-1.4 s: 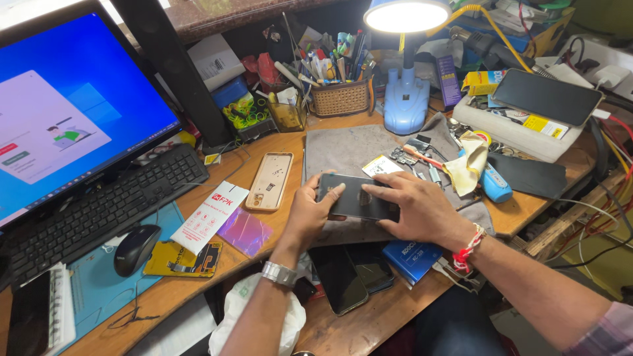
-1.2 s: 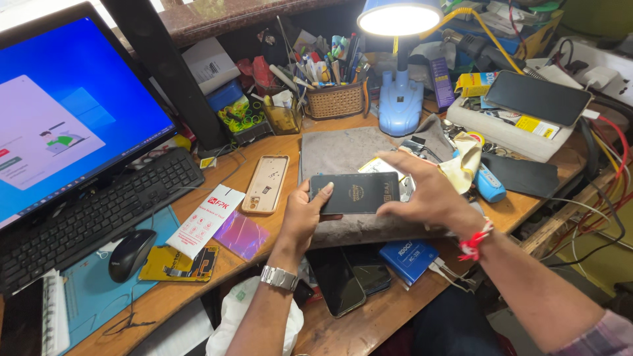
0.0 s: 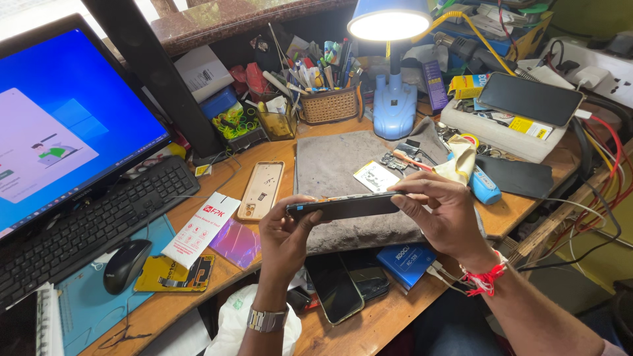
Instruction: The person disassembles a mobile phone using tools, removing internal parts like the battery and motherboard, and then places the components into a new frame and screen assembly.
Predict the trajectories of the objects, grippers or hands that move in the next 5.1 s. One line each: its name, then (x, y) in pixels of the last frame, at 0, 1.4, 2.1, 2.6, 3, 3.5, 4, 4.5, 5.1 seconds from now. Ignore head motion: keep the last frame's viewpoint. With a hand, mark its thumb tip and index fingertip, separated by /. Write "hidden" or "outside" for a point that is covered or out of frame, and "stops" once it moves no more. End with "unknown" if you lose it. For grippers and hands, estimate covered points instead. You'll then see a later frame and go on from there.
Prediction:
opened smartphone with exposed internals: (346, 207) (349, 205) (340, 188) stops
left hand: (319, 214)/(312, 199) (322, 208)/(327, 199) (305, 179)/(349, 168) (317, 182)/(344, 171) (321, 186)/(342, 176) (327, 189)/(346, 179) (329, 190)/(346, 178) (324, 187)/(355, 180) (323, 188)/(354, 181)
right hand: (396, 202)/(392, 190) (386, 211)/(386, 199) (368, 211)/(365, 199) (339, 187)/(341, 181) (339, 186)/(344, 189) (337, 183)/(338, 181) (333, 183)/(338, 180) (363, 207)/(365, 172) (359, 223)/(363, 183)

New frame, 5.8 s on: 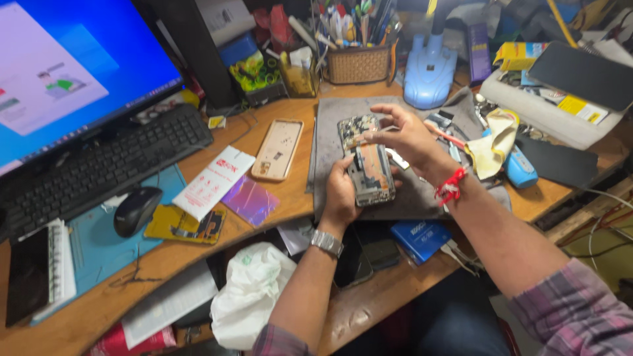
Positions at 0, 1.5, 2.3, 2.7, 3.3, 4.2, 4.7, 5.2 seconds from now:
opened smartphone with exposed internals: (366, 159) (372, 161) (372, 161) (373, 161) (373, 161) (374, 162) stops
left hand: (348, 157)/(384, 152) (346, 153)/(381, 150) (345, 155)/(381, 148) (344, 155)/(371, 145) (344, 156)/(371, 145) (347, 153)/(385, 152) (380, 174)/(383, 151) (371, 156)/(388, 147)
right hand: (367, 138)/(369, 112) (361, 145)/(365, 127) (368, 142)/(368, 128) (363, 143)/(367, 129) (361, 144)/(368, 126) (364, 144)/(371, 128) (365, 145)/(377, 128) (371, 146)/(378, 128)

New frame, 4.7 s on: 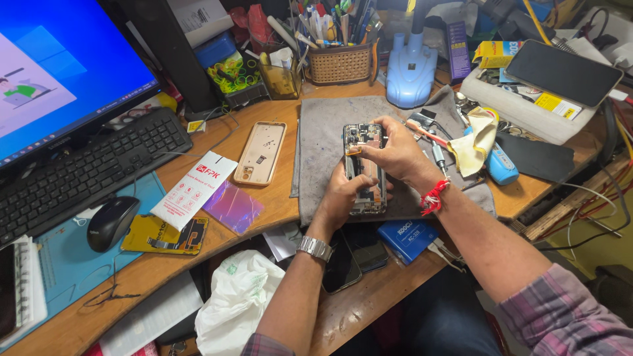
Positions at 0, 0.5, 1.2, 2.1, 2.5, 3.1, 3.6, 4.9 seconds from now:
opened smartphone with exposed internals: (365, 168) (369, 168) (370, 170) (370, 173) (371, 173) (372, 170) (371, 169) (378, 171)
left hand: (370, 178)/(373, 154) (361, 160)/(378, 150) (364, 164)/(377, 150) (369, 171)/(375, 155) (369, 166)/(377, 153) (362, 161)/(379, 153) (370, 162)/(379, 154) (384, 172)/(381, 160)
right hand: (355, 149)/(366, 131) (360, 149)/(367, 131) (363, 151)/(368, 137) (363, 150)/(368, 135) (363, 149)/(368, 137) (367, 150)/(369, 133) (362, 149)/(367, 133) (371, 149)/(377, 134)

